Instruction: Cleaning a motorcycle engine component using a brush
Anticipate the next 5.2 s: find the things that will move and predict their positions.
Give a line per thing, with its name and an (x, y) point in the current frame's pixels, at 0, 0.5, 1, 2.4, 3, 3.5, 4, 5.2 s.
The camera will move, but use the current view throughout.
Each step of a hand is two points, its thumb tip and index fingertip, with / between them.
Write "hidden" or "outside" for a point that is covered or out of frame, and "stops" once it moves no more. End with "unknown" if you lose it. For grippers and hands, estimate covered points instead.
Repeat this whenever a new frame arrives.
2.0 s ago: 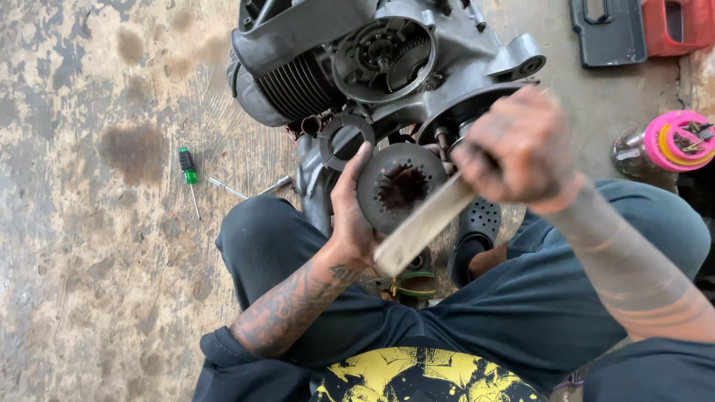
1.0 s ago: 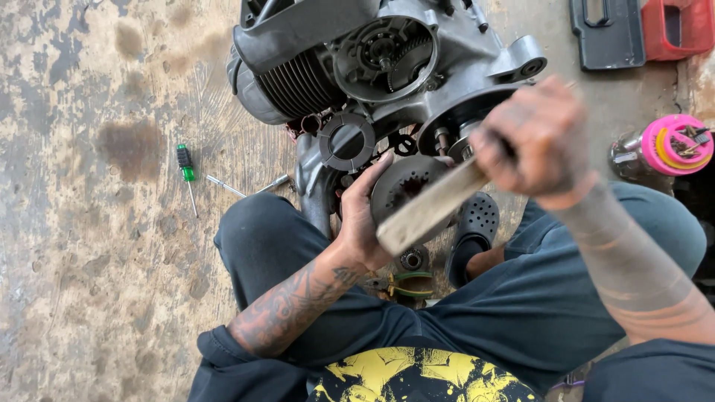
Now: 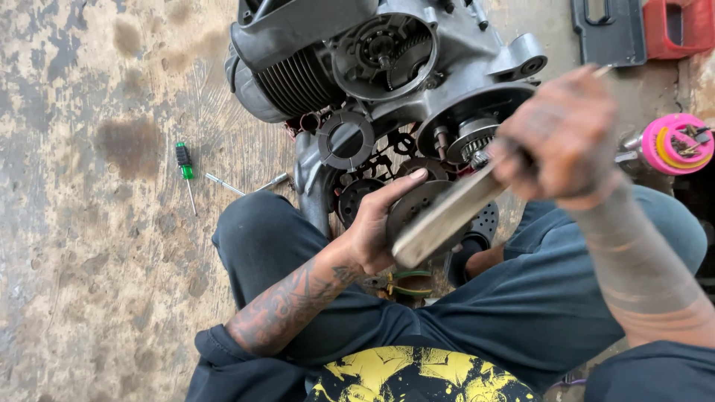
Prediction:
wooden-handled brush: (492, 176) (487, 186) (517, 168) (526, 156) (517, 163) (487, 191) (494, 188) (493, 197)
left hand: (413, 174)/(445, 189) (426, 179)/(453, 191) (428, 182)/(456, 195) (411, 165)/(443, 182) (404, 165)/(432, 179) (397, 164)/(450, 176) (404, 165)/(433, 178) (399, 166)/(450, 174)
right hand: (498, 138)/(507, 142) (490, 151)/(499, 150) (527, 129)/(534, 131) (530, 114)/(539, 122) (510, 122)/(526, 129) (486, 153)/(497, 156) (490, 155)/(504, 157) (482, 161)/(499, 167)

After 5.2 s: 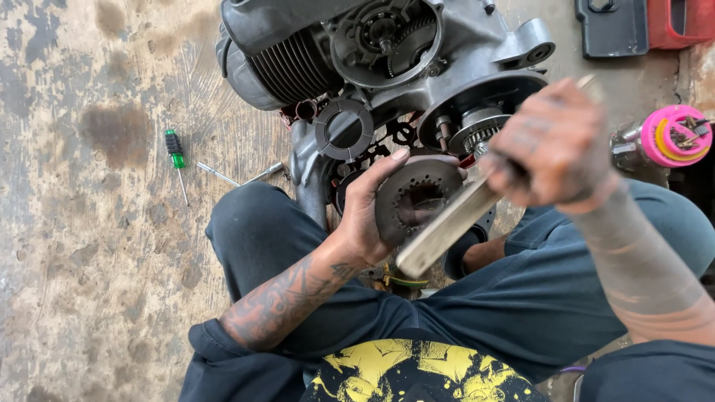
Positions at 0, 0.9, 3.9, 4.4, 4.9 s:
wooden-handled brush: (494, 185) (510, 164) hidden hidden (658, 207)
toothed steel clutch plate: (420, 203) (434, 213) (330, 224) (403, 218) (443, 193)
left hand: (396, 153)/(449, 161) (416, 165)/(455, 177) (322, 206)/(330, 208) (383, 184)/(394, 175) (423, 157)/(432, 147)
right hand: (483, 148)/(501, 154) (513, 122)/(520, 135) unknown

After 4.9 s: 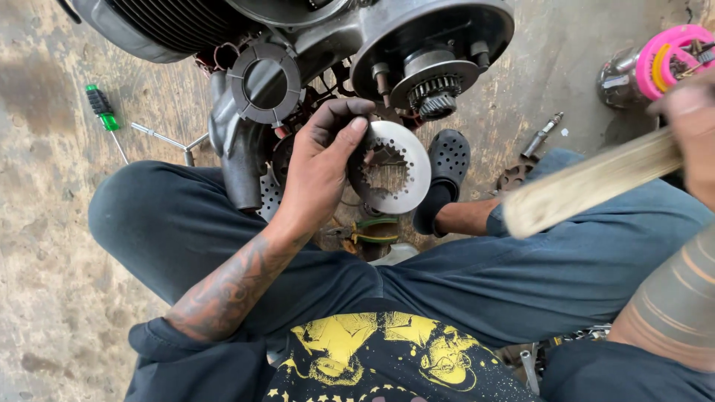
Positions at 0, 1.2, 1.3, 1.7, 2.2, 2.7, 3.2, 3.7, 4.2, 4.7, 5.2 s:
wooden-handled brush: (637, 162) (417, 238) (412, 235) (395, 232) (388, 229) (393, 229) (417, 241) (414, 237) (403, 239) (410, 243) (409, 241)
toothed steel clutch plate: (388, 168) (377, 196) (374, 199) (355, 218) (346, 216) (349, 215) (352, 220) (289, 180) (244, 85) (254, 72) (248, 72)
left hand: (360, 124)/(371, 110) (357, 159)/(369, 147) (358, 174)/(367, 159) (337, 214)/(345, 194) (330, 218)/(336, 199) (322, 212)/(326, 184) (341, 213)/(337, 176) (285, 165)/(275, 135) (220, 77)/(191, 59) (231, 63)/(213, 55) (227, 64)/(206, 48)
right hand: (653, 113)/(645, 106) (400, 196)/(419, 201) (393, 198)/(415, 200) (372, 206)/(392, 204) (365, 208)/(378, 197) (383, 198)/(384, 203) (391, 202)/(397, 216) (388, 202)/(402, 223) (386, 212)/(396, 229) (394, 217)/(402, 230) (394, 215)/(400, 228)

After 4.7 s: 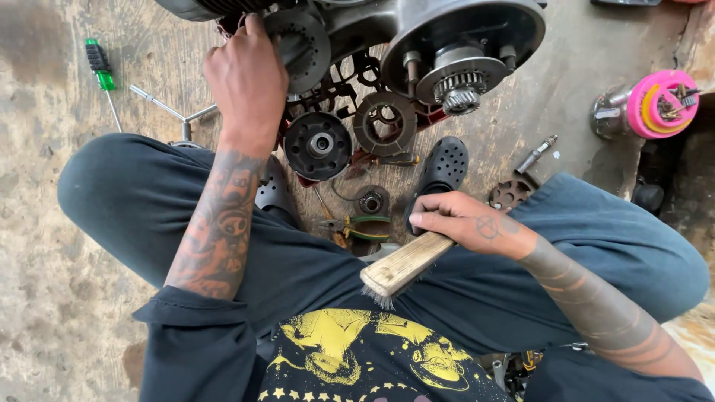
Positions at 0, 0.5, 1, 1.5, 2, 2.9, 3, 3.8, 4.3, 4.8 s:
wooden-handled brush: (430, 247) (429, 244) (426, 243) (425, 243) (422, 238) (416, 238) (416, 238) (418, 239) (418, 240) (425, 251)
left hand: (268, 38)/(251, 27) (264, 39)/(247, 17) (260, 41)/(253, 21) (265, 37)/(256, 32) (270, 37)/(264, 33) (312, 92)/(270, 24) (312, 90)/(272, 24) (304, 85)/(271, 40) (303, 77)/(263, 33) (385, 138)/(379, 104)

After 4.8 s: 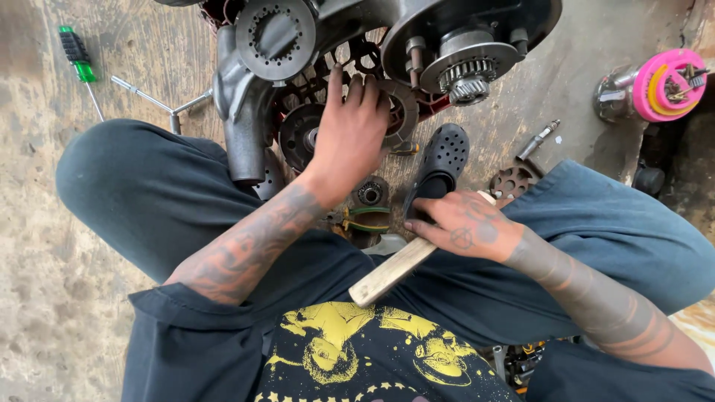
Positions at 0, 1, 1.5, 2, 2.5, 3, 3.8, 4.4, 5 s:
wooden-handled brush: (422, 247) (434, 238) (436, 232) stops
segmented clutch friction plate: (387, 114) (384, 129) (312, 84) (262, 35) (266, 34) stops
left hand: (379, 131)/(372, 96) (382, 177)/(389, 89) (275, 126)/(324, 33) (289, 78)/outside (295, 68)/outside (297, 75)/(237, 11) (299, 65)/(240, 1) (301, 62)/(242, 3) (293, 77)/(241, 6)
right hand: (412, 224)/(422, 217) (426, 216)/(438, 209) (430, 216)/(435, 199) (426, 215)/(441, 204) stops

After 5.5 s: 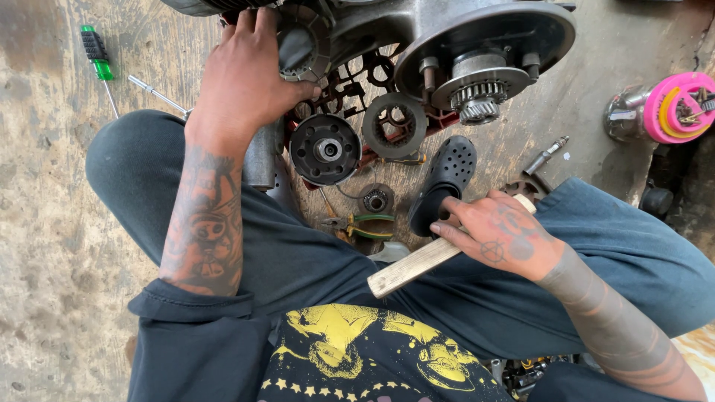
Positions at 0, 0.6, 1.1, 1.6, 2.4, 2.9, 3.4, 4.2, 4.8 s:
wooden-handled brush: (450, 245) (451, 244) (451, 244) (451, 242) (460, 237) (463, 237) (461, 235) (536, 219) (447, 17)
toothed steel clutch plate: (394, 125) (394, 125) (394, 125) (394, 125) (394, 125) (399, 127) (396, 126) (362, 146) (343, 108)
left hand: (308, 89)/(267, 8) (304, 87)/(269, 16) (303, 87)/(268, 14) (304, 86)/(267, 16) (399, 143)/(388, 105) (398, 146)/(402, 100) (395, 154)/(402, 101) (311, 201)/(383, 67) (313, 182)/outside
right hand: (438, 228)/(456, 219) (439, 228)/(455, 219) (440, 229)/(454, 218) (441, 227)/(454, 217) (447, 220)/(464, 212) (448, 224)/(460, 206) (448, 219)/(462, 201) (545, 199)/(539, 195) (473, 5)/(471, 7)

